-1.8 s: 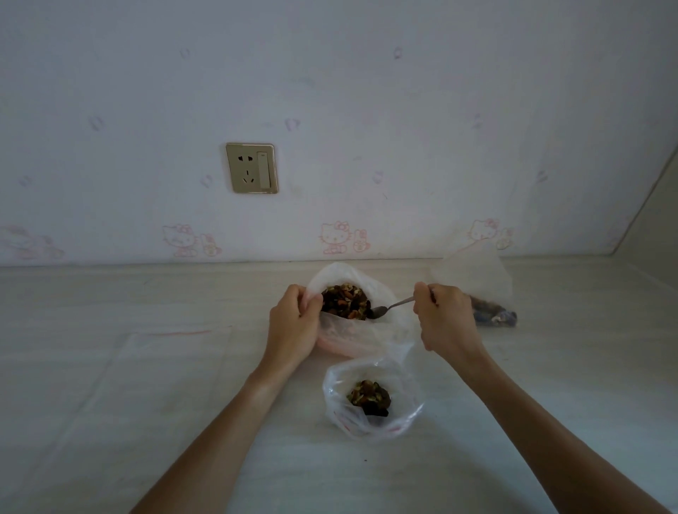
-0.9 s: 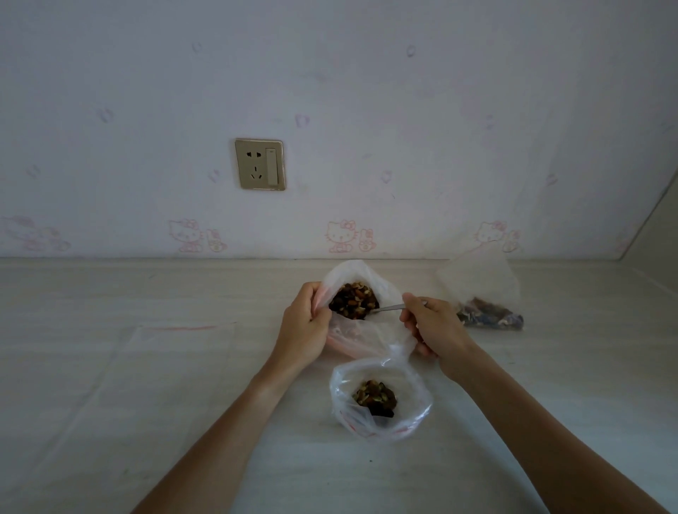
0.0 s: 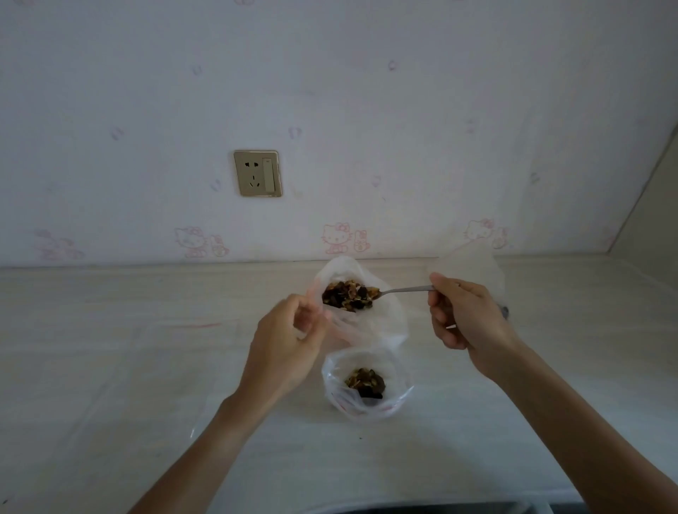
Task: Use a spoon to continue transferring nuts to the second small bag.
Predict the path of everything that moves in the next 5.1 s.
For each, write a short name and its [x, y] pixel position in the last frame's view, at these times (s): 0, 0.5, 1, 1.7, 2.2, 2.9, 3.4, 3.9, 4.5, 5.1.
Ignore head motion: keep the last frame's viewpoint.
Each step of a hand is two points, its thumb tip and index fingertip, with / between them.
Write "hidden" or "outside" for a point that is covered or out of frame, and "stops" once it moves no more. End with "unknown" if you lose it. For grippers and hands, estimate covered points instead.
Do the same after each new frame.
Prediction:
metal spoon: [400, 290] [426, 365] [429, 365] [389, 300] [385, 310] [375, 305] [386, 285] [411, 322] [377, 363] [384, 306]
left hand: [326, 311]/[321, 312] [342, 354]/[340, 369] [338, 346]/[339, 356] [322, 279]/[308, 308] [330, 334]/[324, 317] [331, 325]/[332, 294] [328, 300]/[315, 286] [338, 341]/[328, 363] [327, 346]/[331, 359] [308, 308]/[304, 326]
right hand: [432, 276]/[432, 304] [455, 344]/[465, 388] [462, 352]/[484, 390] [419, 283]/[415, 314] [410, 303]/[403, 317] [397, 293]/[391, 317] [415, 274]/[410, 300] [447, 304]/[452, 335] [405, 349]/[428, 378] [416, 283]/[416, 320]

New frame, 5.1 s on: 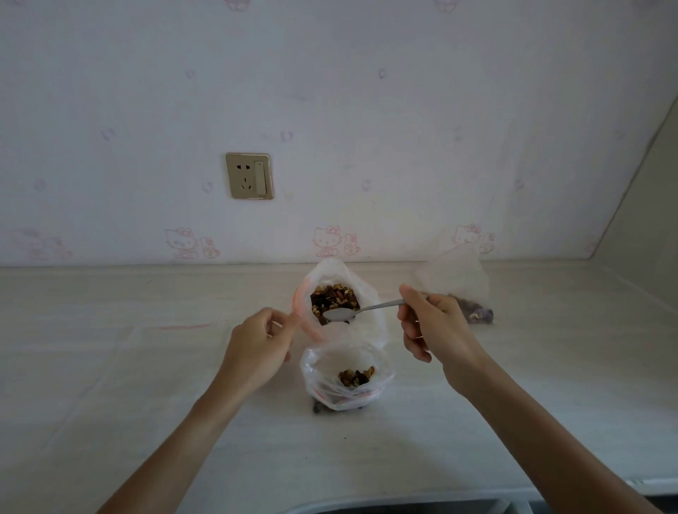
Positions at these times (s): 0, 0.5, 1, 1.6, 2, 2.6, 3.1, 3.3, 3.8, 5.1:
metal spoon: [371, 307] [374, 313] [363, 308] [365, 306] [374, 306] [387, 303] [402, 358] [396, 368] [404, 346] [367, 313]
left hand: [296, 309]/[293, 328] [316, 316]/[312, 305] [313, 318]/[319, 296] [315, 313]/[320, 294] [309, 295]/[311, 287] [296, 297]/[282, 293] [324, 355]/[323, 360] [320, 354]/[323, 351] [319, 344]/[317, 352] [320, 344]/[309, 318]
right hand: [402, 285]/[401, 321] [397, 292]/[393, 322] [382, 297]/[374, 320] [381, 295]/[377, 319] [397, 295]/[392, 320] [417, 287]/[418, 319] [425, 331]/[441, 373] [418, 365]/[446, 388] [440, 317]/[454, 365] [394, 309]/[388, 319]

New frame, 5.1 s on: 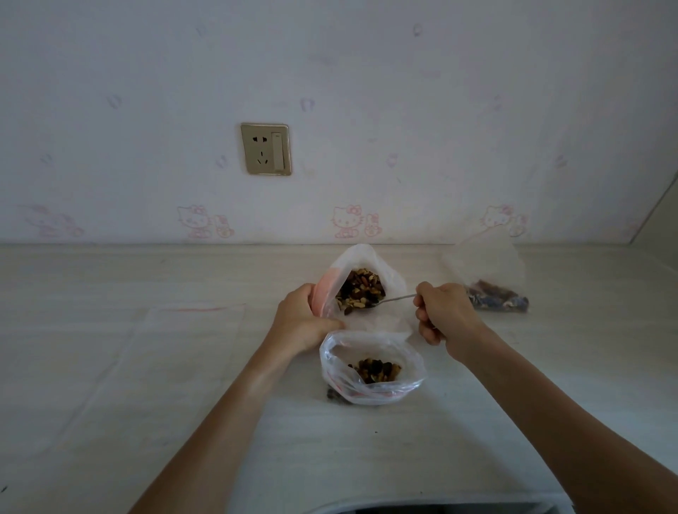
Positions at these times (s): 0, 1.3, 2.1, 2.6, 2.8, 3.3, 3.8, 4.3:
metal spoon: [394, 299] [421, 291] [406, 349] [410, 289] [395, 294] [382, 299] [377, 293] [385, 290]
left hand: [344, 330]/[332, 303] [326, 294]/[322, 286] [336, 327]/[343, 345] [320, 277]/[304, 281] [339, 262]/[311, 254] [340, 270]/[325, 296] [347, 270]/[335, 297] [360, 276]/[349, 302]
right hand: [423, 296]/[417, 306] [458, 273]/[461, 311] [443, 341]/[455, 368] [448, 277]/[442, 312] [426, 281]/[422, 308] [409, 294]/[398, 308] [400, 281]/[388, 305] [406, 280]/[395, 304]

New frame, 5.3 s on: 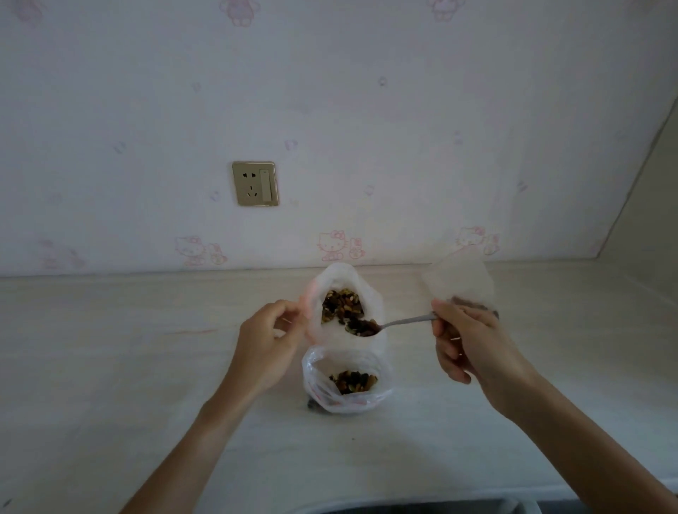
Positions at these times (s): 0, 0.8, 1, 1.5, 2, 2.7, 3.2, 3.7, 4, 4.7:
metal spoon: [399, 322] [393, 371] [400, 368] [393, 314] [355, 319] [352, 311] [354, 306] [377, 289] [399, 288] [365, 367]
left hand: [305, 310]/[310, 315] [320, 352]/[327, 356] [319, 350]/[324, 354] [302, 306]/[291, 317] [311, 302]/[317, 303] [316, 300]/[321, 308] [307, 296]/[314, 300] [306, 288]/[306, 287] [302, 299]/[298, 292] [310, 346]/[315, 358]
right hand: [434, 302]/[438, 336] [415, 377]/[444, 396] [426, 359]/[450, 388] [427, 297]/[424, 330] [381, 313]/[374, 323] [375, 304]/[363, 316] [371, 296]/[362, 318] [403, 279]/[395, 304] [428, 272]/[427, 304] [397, 363]/[413, 385]

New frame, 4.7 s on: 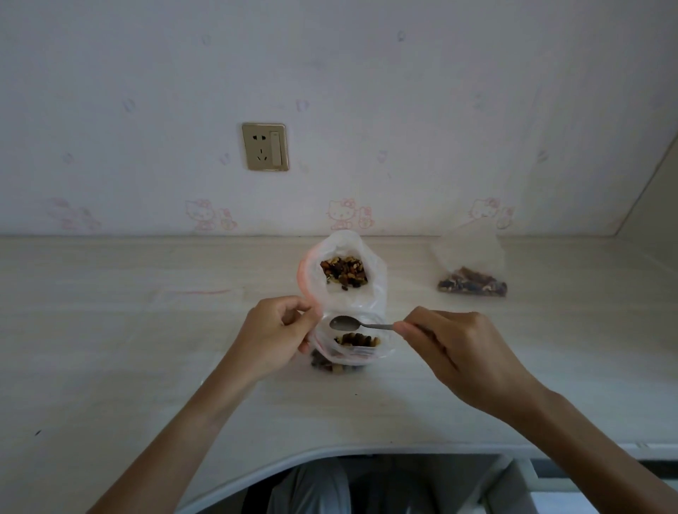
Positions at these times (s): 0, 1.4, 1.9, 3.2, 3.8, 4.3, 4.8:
metal spoon: [371, 325] [381, 274] [379, 271] [405, 314] [407, 321] [388, 275] [376, 281]
left hand: [317, 307]/[322, 318] [331, 237]/[334, 243] [338, 243]/[344, 247] [325, 303]/[319, 324] [323, 309]/[328, 325] [312, 266]/[298, 280] [325, 275]/[326, 274]
right hand: [403, 322]/[417, 345] [409, 264]/[399, 286] [399, 261]/[392, 287] [447, 291]/[444, 332] [436, 312]/[452, 342] [423, 265]/[414, 292] [401, 279]/[390, 293]

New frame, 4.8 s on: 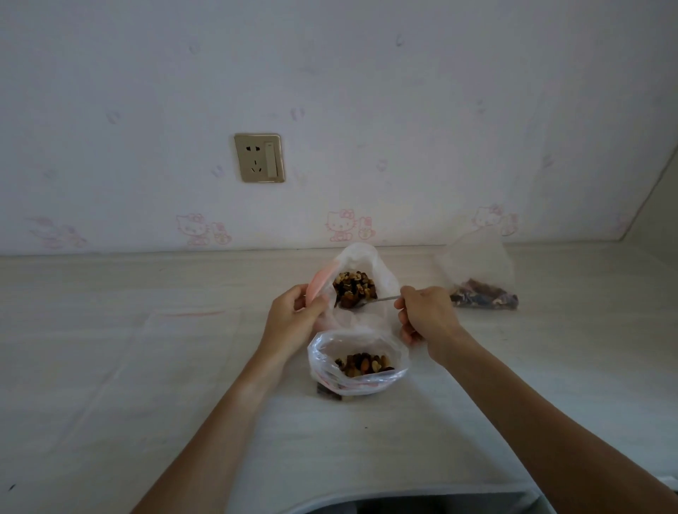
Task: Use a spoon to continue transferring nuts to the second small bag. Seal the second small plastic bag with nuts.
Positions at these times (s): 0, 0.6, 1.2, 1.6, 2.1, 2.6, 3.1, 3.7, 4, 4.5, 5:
metal spoon: [381, 299] [364, 297] [405, 269] [447, 343] [426, 436] [387, 297] [376, 320] [412, 343] stops
small clear zip bag of nuts: [358, 364] [358, 364] [358, 364] [358, 364] [348, 364] [352, 365] [351, 363] [354, 368] [356, 361] [358, 354] [357, 349]
left hand: [327, 294]/[328, 291] [331, 291]/[334, 289] [311, 276]/[308, 279] [322, 316]/[316, 331] [317, 325]/[322, 345] [319, 327]/[323, 340] [315, 315]/[324, 346] [327, 344]/[335, 363] [337, 353]/[336, 355] [330, 329]/[325, 349] [321, 333]/[336, 331]
right hand: [407, 295]/[396, 311] [395, 284]/[385, 310] [433, 259]/[425, 288] [449, 295]/[453, 335] [405, 333]/[418, 358] [422, 278]/[417, 304] [406, 285]/[407, 326] [390, 355]/[383, 377] [379, 353]/[389, 363] [394, 331]/[389, 351] [394, 330]/[389, 347]

